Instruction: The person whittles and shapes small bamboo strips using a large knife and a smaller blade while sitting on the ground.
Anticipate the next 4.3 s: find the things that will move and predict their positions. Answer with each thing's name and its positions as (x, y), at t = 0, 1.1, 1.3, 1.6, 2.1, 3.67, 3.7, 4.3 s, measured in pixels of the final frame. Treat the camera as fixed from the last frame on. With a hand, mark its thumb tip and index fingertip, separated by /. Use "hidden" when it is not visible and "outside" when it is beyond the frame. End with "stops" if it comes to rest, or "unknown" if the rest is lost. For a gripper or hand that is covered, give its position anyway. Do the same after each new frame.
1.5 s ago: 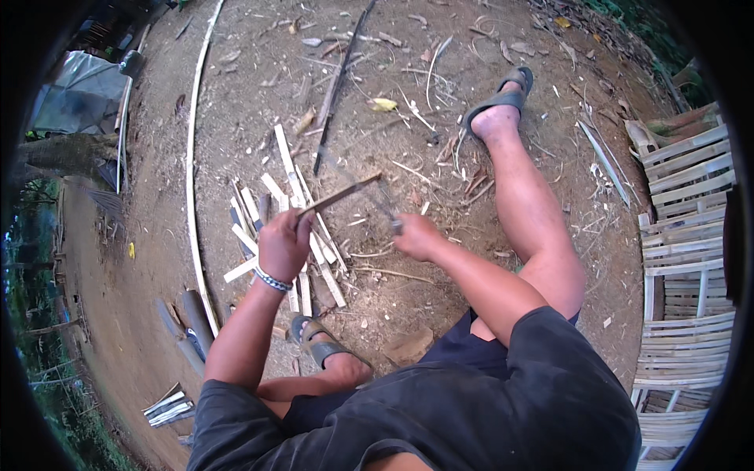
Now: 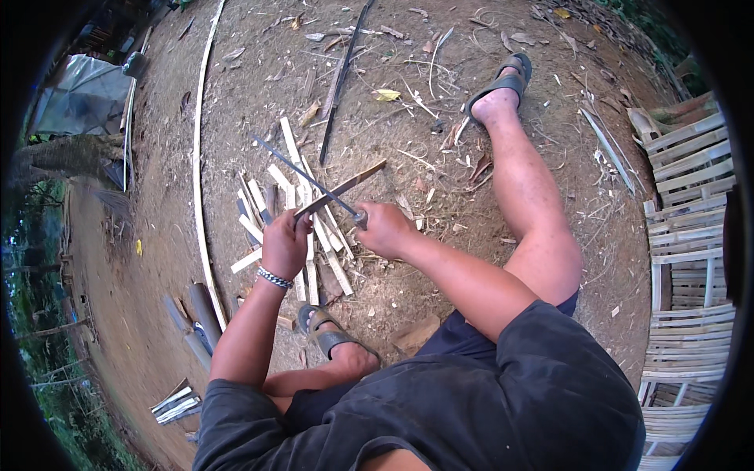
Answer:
large knife: (316, 184) (395, 179) (396, 184) (397, 177) (396, 191) (443, 98) (443, 96) (375, 94)
short bamboo strip: (339, 190) (341, 187) (337, 187) (337, 183) (343, 193) (368, 171) (367, 172) (335, 167)
left hand: (304, 217)/(301, 224) (309, 212)/(307, 220) (304, 209)/(302, 218) (298, 205)/(298, 205) (307, 222)/(308, 214) (321, 254)/(334, 248) (327, 257)/(338, 250) (315, 168)/(312, 173)
right hand: (368, 232)/(362, 220) (410, 224)/(409, 216) (417, 222)/(419, 218) (416, 217)/(417, 212) (412, 224)/(411, 217) (396, 142)/(399, 139) (395, 143)/(399, 139) (386, 174)/(398, 164)

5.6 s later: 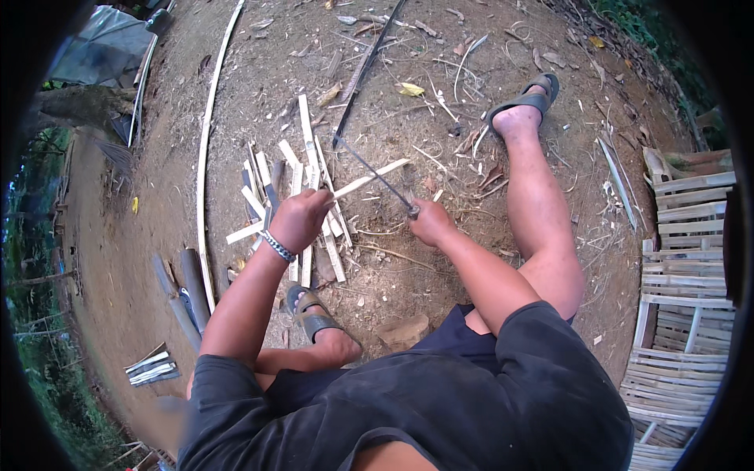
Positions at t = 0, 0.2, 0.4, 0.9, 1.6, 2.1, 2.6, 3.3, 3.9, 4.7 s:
large knife: (379, 178) (364, 184) (393, 175) (390, 178) (347, 183) (370, 192) (389, 180) (421, 180) (337, 185) (397, 171)
left hand: (328, 204)/(325, 201) (325, 206)/(323, 201) (327, 208)/(325, 204) (324, 203)/(320, 201) (338, 207)/(340, 198) (347, 222)/(351, 210) (351, 217)/(354, 207) (334, 206)/(325, 188) (336, 205)/(327, 204) (340, 201)/(335, 199)
right hand: (411, 220)/(407, 207) (401, 226)/(399, 207) (417, 223)/(418, 206) (421, 216)/(420, 205) (395, 226)/(391, 213) (412, 230)/(407, 216) (419, 228)/(415, 216) (438, 226)/(441, 221) (388, 225)/(383, 212) (417, 218)/(418, 203)

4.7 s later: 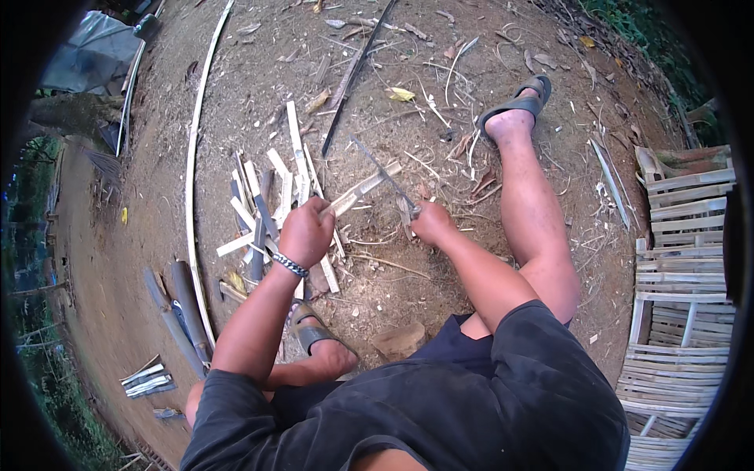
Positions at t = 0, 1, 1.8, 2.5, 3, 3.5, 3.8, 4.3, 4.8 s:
large knife: (388, 179) (410, 182) (401, 181) (381, 190) (371, 188) (387, 189) (400, 181) (401, 177) (389, 181)
short bamboo strip: (359, 190) (350, 183) (348, 191) (359, 191) (351, 196) (341, 193) (341, 194) (343, 188) (334, 193)
left hand: (331, 213)/(325, 211) (321, 210)/(316, 209) (323, 219)/(319, 215) (325, 226)/(323, 227) (318, 227)/(318, 225) (316, 222)/(312, 215) (317, 227)/(312, 219) (313, 217)/(310, 213) (309, 217)/(307, 218)
right hand: (409, 226)/(410, 211) (425, 231)/(429, 227) (415, 224)/(417, 214) (406, 226)/(405, 219) (407, 230)/(408, 217) (401, 228)/(400, 219) (416, 221)/(415, 210) (416, 226)/(417, 217) (408, 230)/(411, 221)

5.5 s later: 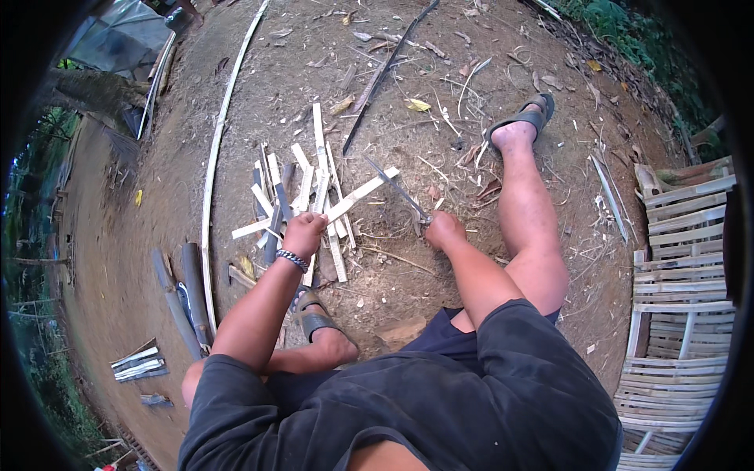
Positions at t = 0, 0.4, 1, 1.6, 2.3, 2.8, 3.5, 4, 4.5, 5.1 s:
large knife: (401, 192) (403, 195) (415, 227) (398, 214) (410, 220) (395, 217) (398, 220) (421, 164) (393, 176) (353, 182)
short bamboo strip: (357, 195) (318, 167) (467, 135) stops
short bamboo strip with dark bark: (279, 210) (279, 210) (279, 210) (279, 210) (296, 204) (287, 208) (231, 202) (350, 183) (357, 182) (371, 189)
left hand: (323, 218)/(326, 225) (277, 204)/(282, 204) (424, 203)/(415, 189) (279, 210)/(275, 208) (293, 247)/(286, 236) (281, 264)/(275, 249) (208, 208)/(206, 217) (314, 171)/(308, 180) (325, 185)/(311, 189) (346, 207)/(333, 206)
right hand: (433, 228)/(433, 218) (421, 235)/(424, 233) (408, 251)/(413, 244) (402, 258)/(407, 254) (411, 272)/(413, 271) (393, 259)/(396, 253) (395, 261)/(401, 258) (406, 226)/(416, 214) (401, 230)/(405, 219) (392, 232)/(390, 219)

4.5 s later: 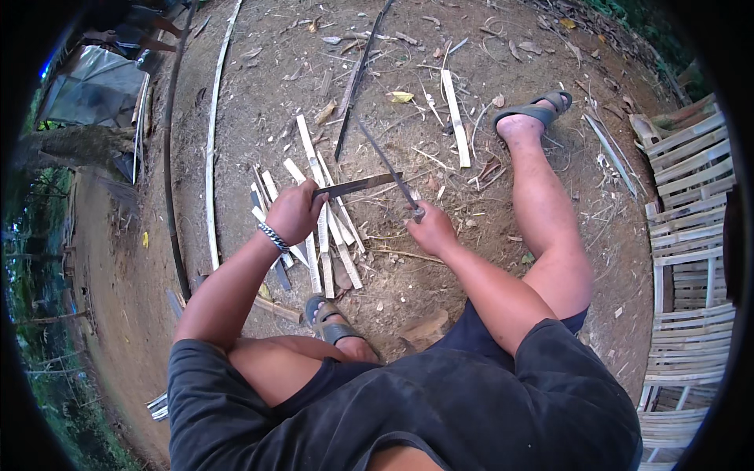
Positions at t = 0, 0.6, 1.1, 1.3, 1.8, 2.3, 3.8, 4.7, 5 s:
large knife: (391, 172) (353, 185) (362, 197) (375, 184) (400, 180) (409, 195) (378, 171) (343, 175) (342, 190)
short bamboo strip with dark bark: (356, 185) (371, 186) (367, 185) (372, 183) (377, 178) (369, 178) (376, 183) (373, 178) (365, 189)
left hand: (324, 194)/(311, 200) (349, 212)/(336, 214) (340, 209)/(326, 211) (344, 207)/(330, 209) (345, 204)/(333, 205) (337, 193)/(326, 197) (344, 207)/(337, 204) (342, 208)/(334, 207) (329, 217)/(324, 214)
right hand: (409, 225)/(412, 214) (400, 229)/(397, 216) (394, 236)/(391, 219) (400, 235)/(398, 220) (417, 225)/(414, 210) (429, 232)/(430, 225) (397, 225)/(401, 212) (387, 227)/(381, 213) (386, 236)/(380, 221)

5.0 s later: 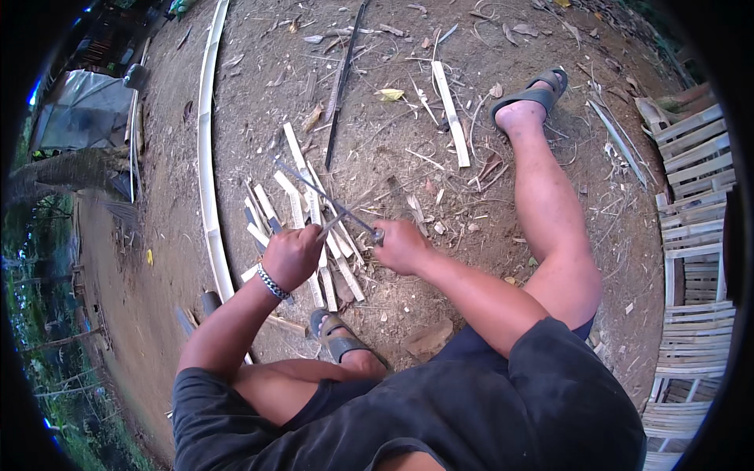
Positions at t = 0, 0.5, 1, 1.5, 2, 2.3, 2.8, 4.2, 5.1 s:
large knife: (332, 201) (347, 208) (367, 196) (405, 185) (408, 188) (399, 181) (324, 204) (374, 184) (358, 205)
short bamboo strip with dark bark: (353, 206) (350, 203) (348, 199) (356, 198) (343, 193) (336, 194) (340, 199) (347, 187) (346, 188)
left hand: (320, 235)/(314, 232) (317, 228)/(311, 227) (314, 225)/(310, 223) (321, 224)/(315, 225) (310, 212)/(306, 218) (303, 206)/(301, 226) (305, 216)/(298, 236) (316, 199)/(315, 219) (317, 196)/(315, 218)
right hand: (382, 247)/(376, 230) (396, 243)/(390, 226) (406, 237)/(397, 220) (423, 228)/(420, 221) (432, 230)/(435, 225) (419, 230)/(420, 221) (378, 246)/(371, 232) (403, 237)/(400, 227) (396, 237)/(392, 229)

